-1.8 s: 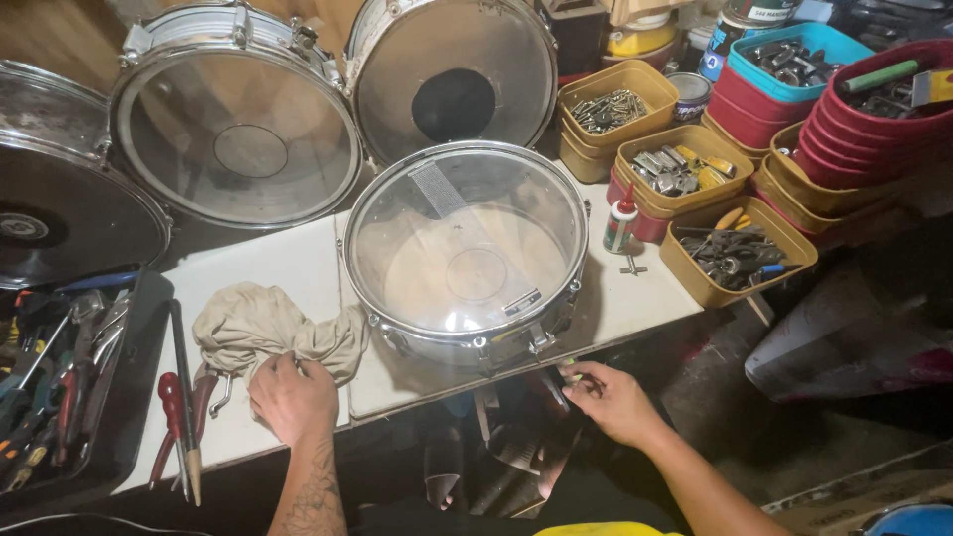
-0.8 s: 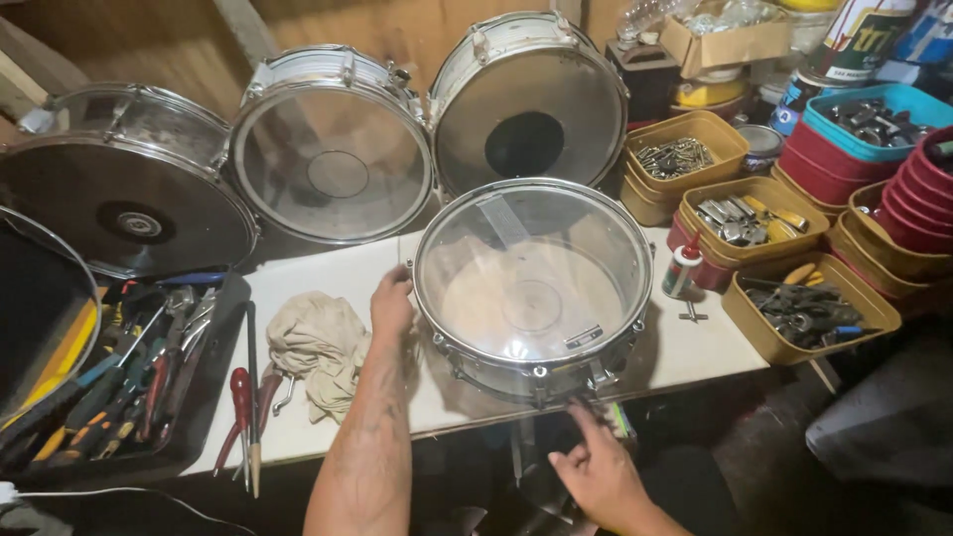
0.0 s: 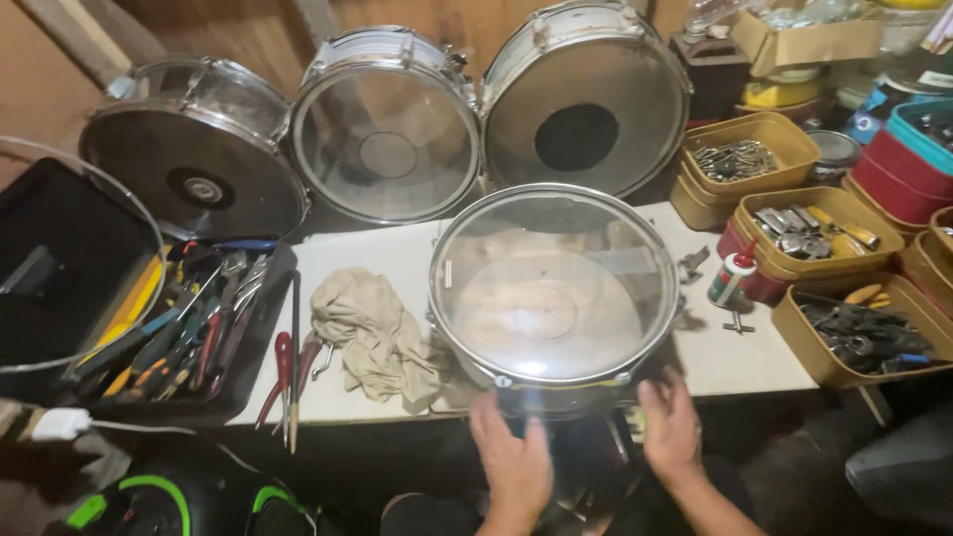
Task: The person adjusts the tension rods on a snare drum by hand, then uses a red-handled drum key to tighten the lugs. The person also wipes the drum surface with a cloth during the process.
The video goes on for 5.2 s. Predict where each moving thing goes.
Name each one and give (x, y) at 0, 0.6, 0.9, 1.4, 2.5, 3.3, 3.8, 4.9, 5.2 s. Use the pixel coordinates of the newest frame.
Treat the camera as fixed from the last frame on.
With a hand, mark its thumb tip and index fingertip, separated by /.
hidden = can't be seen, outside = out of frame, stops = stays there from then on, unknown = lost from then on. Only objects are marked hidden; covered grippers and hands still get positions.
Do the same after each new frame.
chrome snare drum with clear head and snare wires: (554, 293) (573, 295) (577, 293) (579, 291) (570, 285) stops
red-handled screwdriver: (284, 375) (284, 375) (284, 375) (284, 375) (259, 356) (410, 486) (483, 461) stops
left hand: (531, 422)/(491, 390) (630, 450)/(625, 407) (483, 390)/(472, 369) (493, 385)/(474, 348) (267, 390)/(245, 399) (376, 451)/(387, 456) (488, 523)/(482, 487) (478, 499)/(464, 473) (480, 501)/(467, 473)
right hand: (648, 387)/(666, 369) (729, 332)/(718, 316) (677, 416)/(691, 390) (625, 429)/(668, 391) (434, 438)/(414, 401) (410, 515)/(426, 514) (474, 474)/(463, 463) (552, 383)/(567, 382) (549, 382)/(565, 384)

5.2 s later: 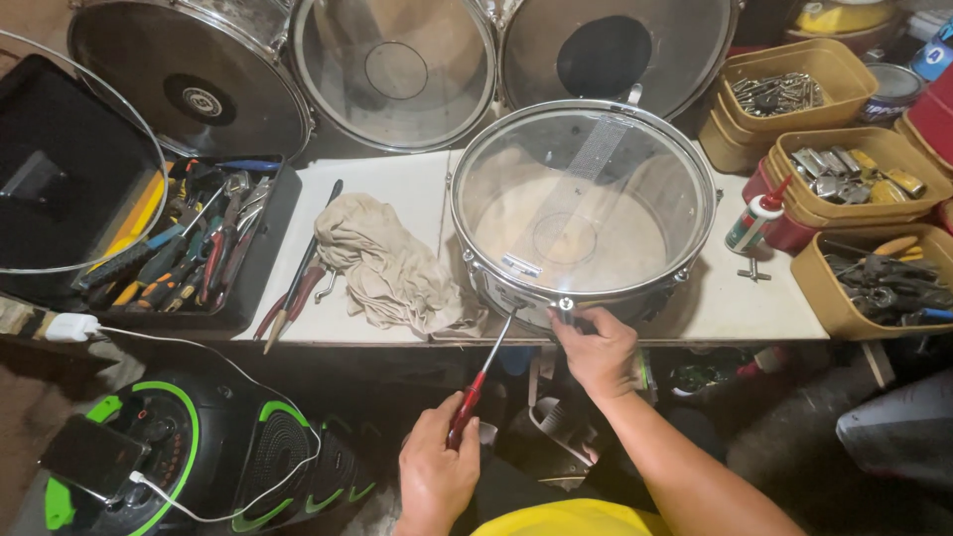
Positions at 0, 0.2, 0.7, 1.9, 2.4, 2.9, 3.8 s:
left hand: (472, 422)/(461, 395) (474, 424)/(464, 394) (474, 425)/(467, 396) (474, 416)/(466, 396) (471, 417)/(464, 401) (470, 415)/(466, 398) (455, 402)/(459, 411)

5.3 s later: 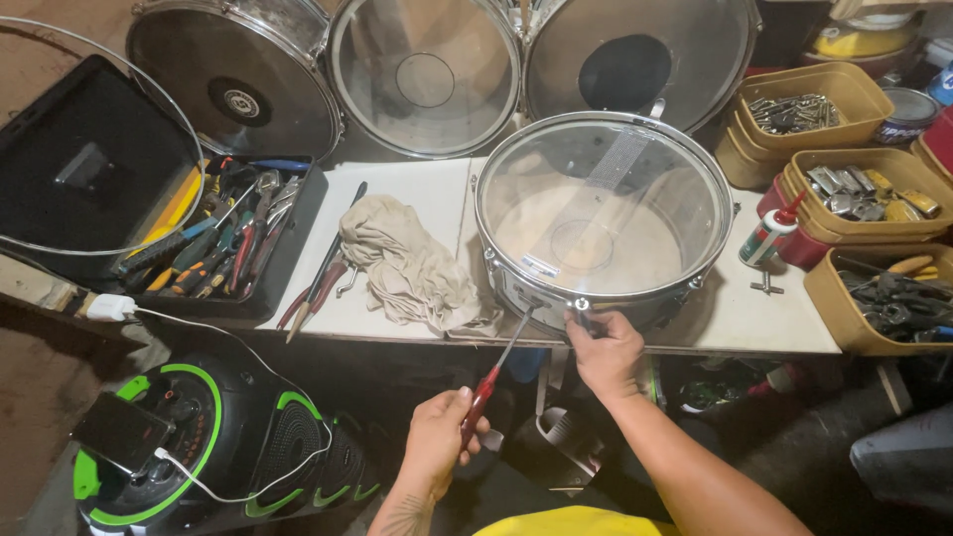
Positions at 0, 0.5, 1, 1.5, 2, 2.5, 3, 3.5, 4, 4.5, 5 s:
red-handled screwdriver: (491, 377) (479, 365) (479, 365) (477, 363) (474, 361) (469, 358) (469, 357) (470, 355) (474, 358) (472, 357) (450, 354)
left hand: (467, 391)/(480, 406) (468, 395)/(466, 390) (466, 395)/(464, 388) (464, 392)/(462, 386) (457, 381)/(463, 382) (460, 382)/(457, 377) (458, 375)/(455, 379) (455, 385)/(446, 381) (459, 385)/(452, 385) (442, 370)/(456, 378) (438, 375)/(453, 387)
right hand: (570, 314)/(583, 319) (568, 316)/(582, 321) (568, 317)/(582, 321) (568, 317)/(584, 321) (568, 317)/(584, 320) (571, 316)/(587, 322) (571, 316)/(587, 322) (571, 317)/(584, 322) (576, 327)/(586, 323) (521, 308)/(528, 351) (520, 314)/(526, 354)

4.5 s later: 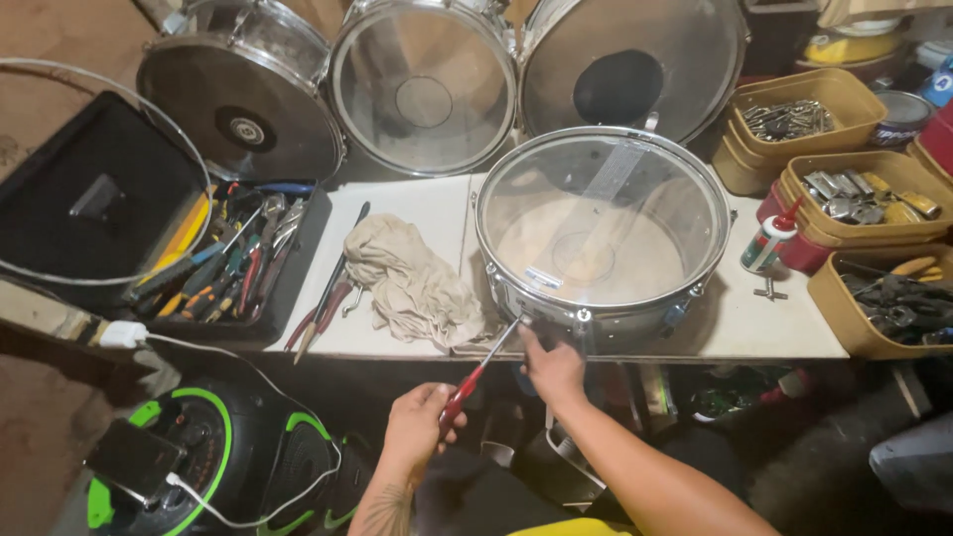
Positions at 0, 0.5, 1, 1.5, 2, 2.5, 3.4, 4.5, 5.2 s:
chrome snare drum with clear head and snare wires: (602, 231) (600, 233) (601, 236) (599, 235) (599, 238) (602, 249) (606, 253) (604, 243) (604, 241)
red-handled screwdriver: (475, 375) (452, 372) (474, 332) (494, 318) (502, 318) (522, 357) (515, 358) (494, 420) (505, 413)
left hand: (445, 389)/(460, 397) (441, 394)/(456, 406) (504, 339)/(501, 335) (528, 331)/(521, 341) (527, 337)/(522, 353) (539, 368)/(537, 382) (537, 374)/(525, 386) (491, 452)/(495, 431) (497, 440)/(513, 438)
right hand: (522, 325)/(531, 367) (521, 330)/(529, 370) (526, 343)/(531, 357) (519, 329)/(527, 342) (544, 345)/(547, 357) (554, 376)/(557, 402) (555, 397)/(543, 376) (542, 357)/(542, 340) (540, 364)/(526, 372)

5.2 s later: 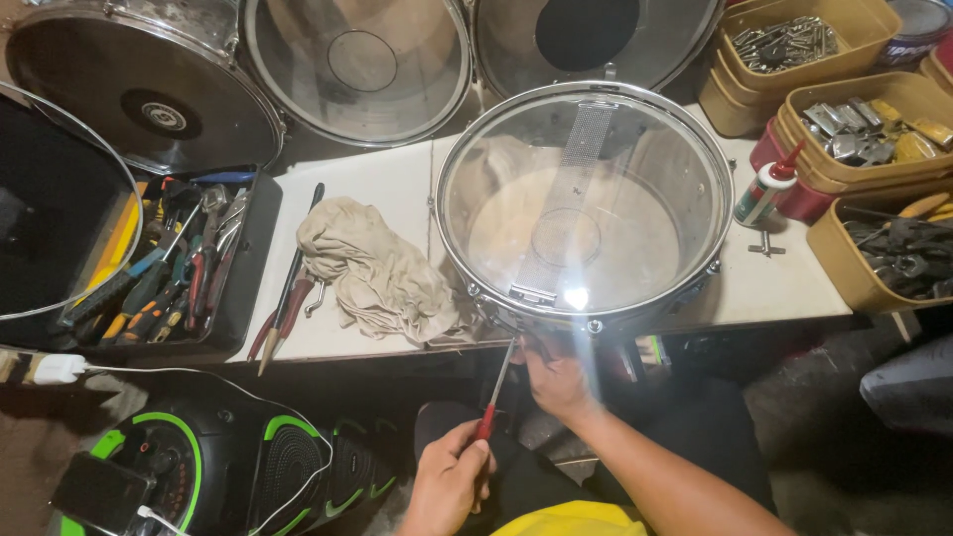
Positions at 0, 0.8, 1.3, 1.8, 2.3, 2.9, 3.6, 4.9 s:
left hand: (483, 442)/(501, 437) (478, 444)/(496, 440) (478, 443)/(494, 454) (476, 443)/(491, 452) (477, 444)/(485, 429) (464, 444)/(473, 436) (488, 453)/(475, 428) (488, 447)/(481, 433)
right hand: (525, 350)/(511, 360) (525, 348)/(515, 336) (523, 345)/(518, 330) (521, 345)/(512, 349) (526, 341)/(515, 362) (528, 341)/(517, 341) (527, 341)/(518, 336) (526, 339)/(515, 355)

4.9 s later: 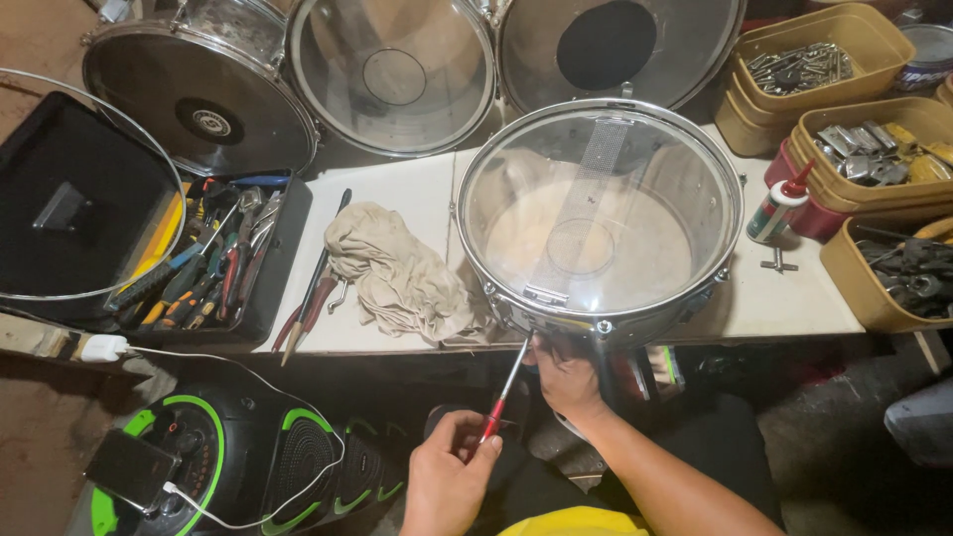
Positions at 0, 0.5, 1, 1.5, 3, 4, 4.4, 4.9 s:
left hand: (495, 441)/(489, 428) (495, 445)/(505, 435) (494, 441)/(503, 435) (491, 439)/(503, 433) (486, 438)/(497, 433) (478, 435)/(493, 433) (498, 445)/(486, 424) (486, 437)/(504, 444)

